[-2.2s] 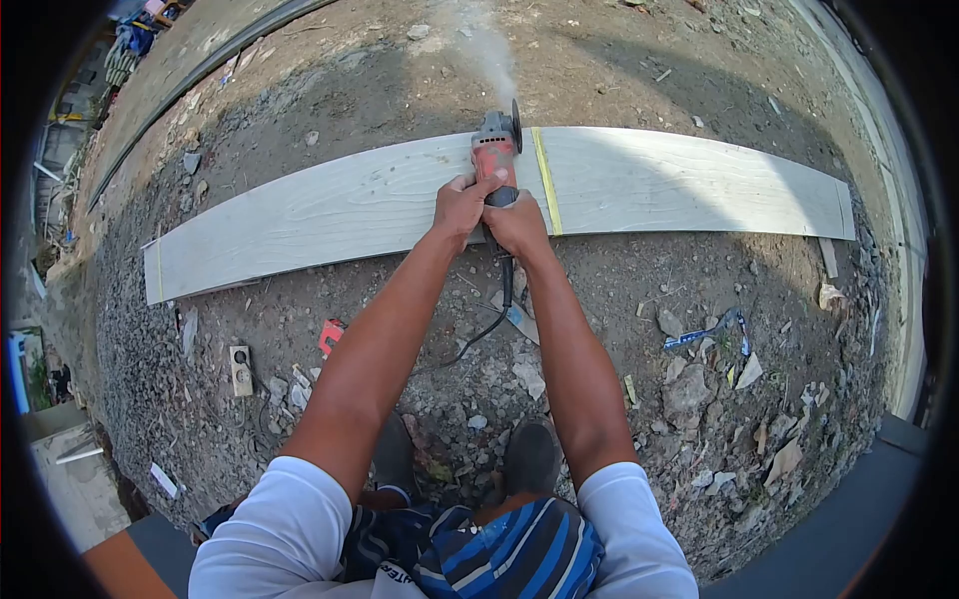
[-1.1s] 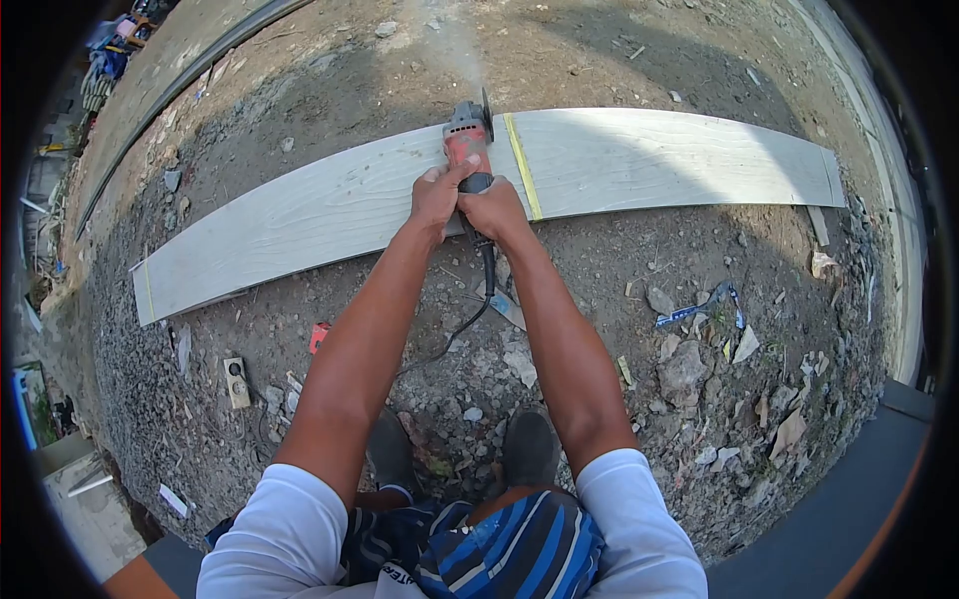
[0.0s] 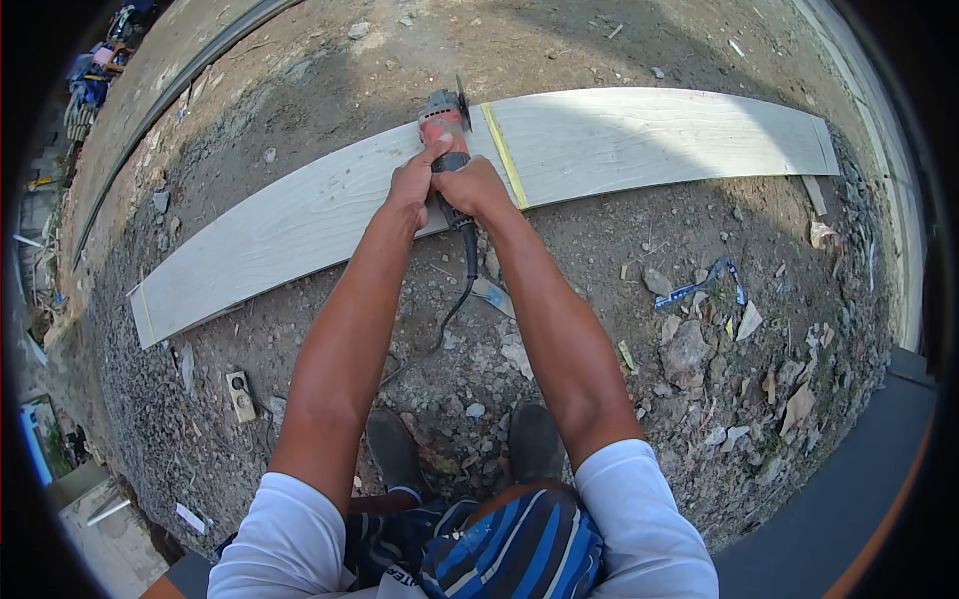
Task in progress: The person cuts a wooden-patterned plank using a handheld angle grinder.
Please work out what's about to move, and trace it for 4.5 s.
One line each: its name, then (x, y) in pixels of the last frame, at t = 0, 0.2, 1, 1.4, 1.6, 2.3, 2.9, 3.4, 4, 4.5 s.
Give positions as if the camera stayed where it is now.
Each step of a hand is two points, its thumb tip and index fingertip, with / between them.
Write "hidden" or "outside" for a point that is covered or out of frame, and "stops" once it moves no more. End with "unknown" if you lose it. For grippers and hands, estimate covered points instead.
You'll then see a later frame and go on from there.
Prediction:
right hand: (434, 186)/(457, 186) (433, 186)/(459, 184) (433, 194)/(460, 189) (433, 196)/(463, 187) (433, 197)/(463, 188) (434, 199)/(460, 193) (436, 201)/(457, 198) (438, 201)/(459, 200) stops

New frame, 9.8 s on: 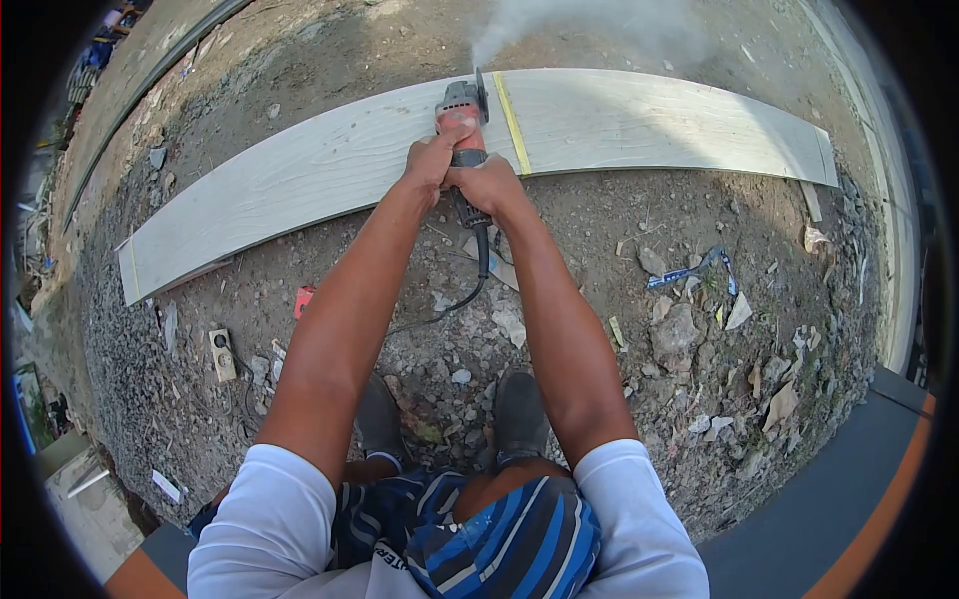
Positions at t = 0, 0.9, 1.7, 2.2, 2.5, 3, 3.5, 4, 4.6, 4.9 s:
red and gray corded angle grinder: (463, 135) (465, 139) (465, 143) (466, 144) (467, 145) (466, 147) (467, 149) stops
right hand: (445, 184)/(462, 185) (444, 188)/(461, 186) (447, 189)/(464, 195) (446, 194)/(464, 195) (446, 196)/(465, 195) (447, 196)/(465, 197) (447, 199)/(468, 199) stops

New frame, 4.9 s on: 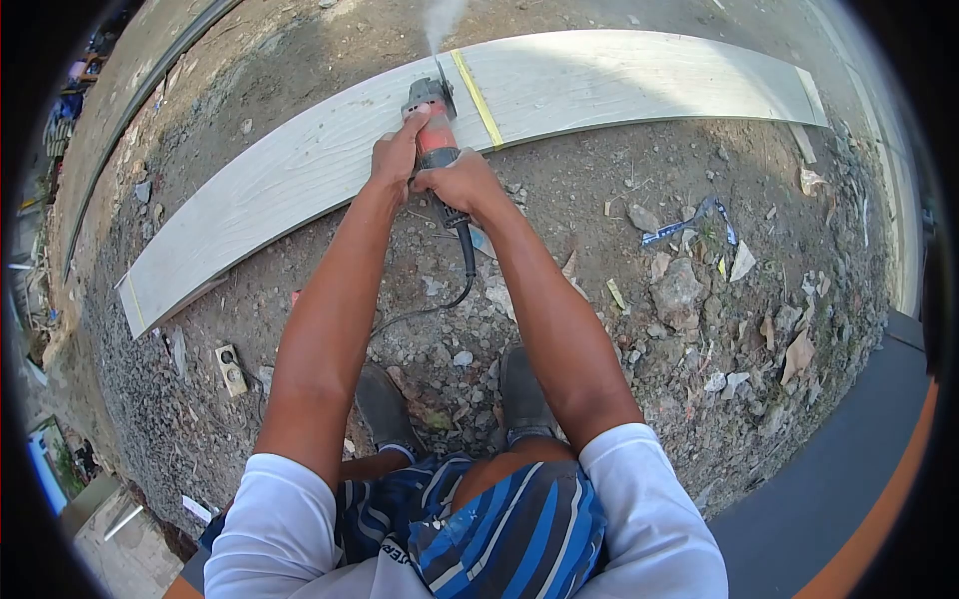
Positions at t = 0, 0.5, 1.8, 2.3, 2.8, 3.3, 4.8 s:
red and gray corded angle grinder: (435, 136) (436, 138) (437, 143) (438, 145) (439, 146) (439, 148) (443, 156)
left hand: (426, 107)/(428, 134) (426, 109)/(423, 135) (430, 113)/(423, 138) (431, 115)/(424, 140) (434, 117)/(423, 141) (433, 119)/(422, 142) (437, 124)/(426, 146)
right hand: (422, 187)/(442, 183) (420, 191)/(443, 183) (424, 196)/(443, 192) (423, 197)/(442, 193) (424, 200)/(443, 194) (425, 203)/(445, 195) (430, 208)/(443, 203)

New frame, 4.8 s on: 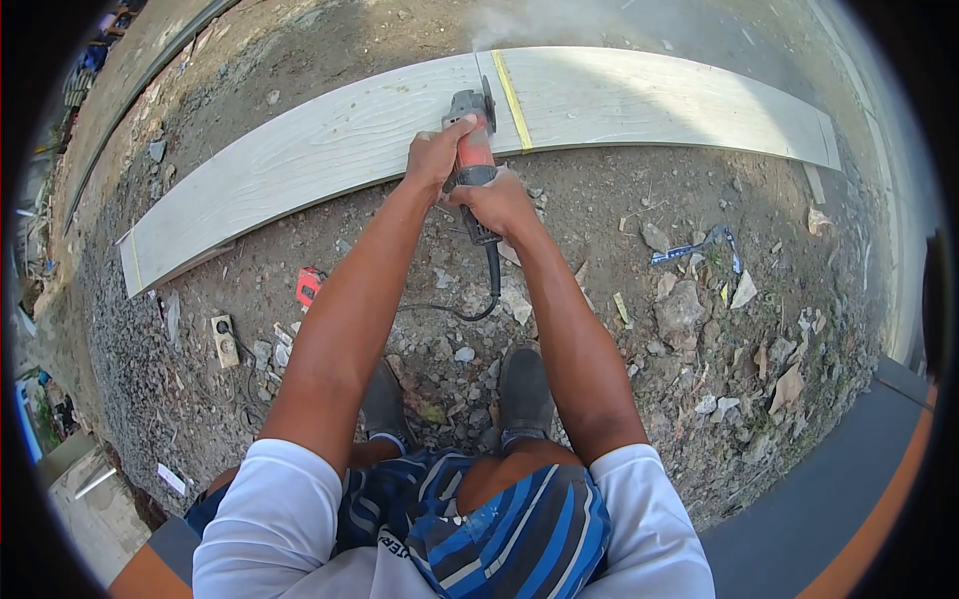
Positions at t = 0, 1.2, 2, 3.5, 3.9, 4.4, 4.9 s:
red and gray corded angle grinder: (474, 151) (473, 155) (476, 159) (477, 166) stops
left hand: (473, 120)/(456, 140) (473, 123)/(456, 144) (475, 128)/(453, 148) (475, 135)/(453, 152) stops
right hand: (456, 200)/(468, 197) (454, 207)/(470, 204) (456, 210)/(468, 206) (458, 219)/(471, 214) stops

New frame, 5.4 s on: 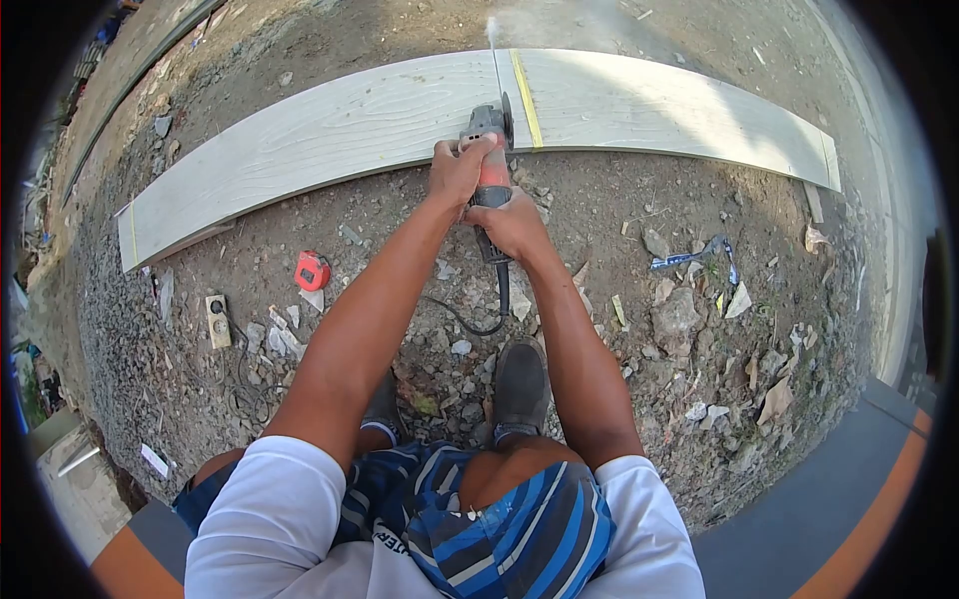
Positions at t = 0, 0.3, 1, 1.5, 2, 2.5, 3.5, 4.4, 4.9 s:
red and gray corded angle grinder: (490, 168) (490, 169) (491, 172) (491, 177) (492, 184) (493, 191) (494, 200) (496, 211) (496, 217)
left hand: (491, 139)/(465, 150) (490, 140)/(463, 151) (488, 143)/(470, 152) (487, 147)/(470, 157) (489, 153)/(476, 161) (494, 159)/(481, 166) (495, 164)/(501, 178) (492, 178)/(494, 186) (493, 186)/(491, 193)
right hand: (468, 218)/(478, 211) (468, 220)/(479, 209) (465, 222)/(478, 210) (467, 228)/(480, 221) (468, 234)/(483, 229) (467, 241)/(486, 229) (471, 249)/(487, 235) (473, 262)/(486, 247) (472, 267)/(485, 250)

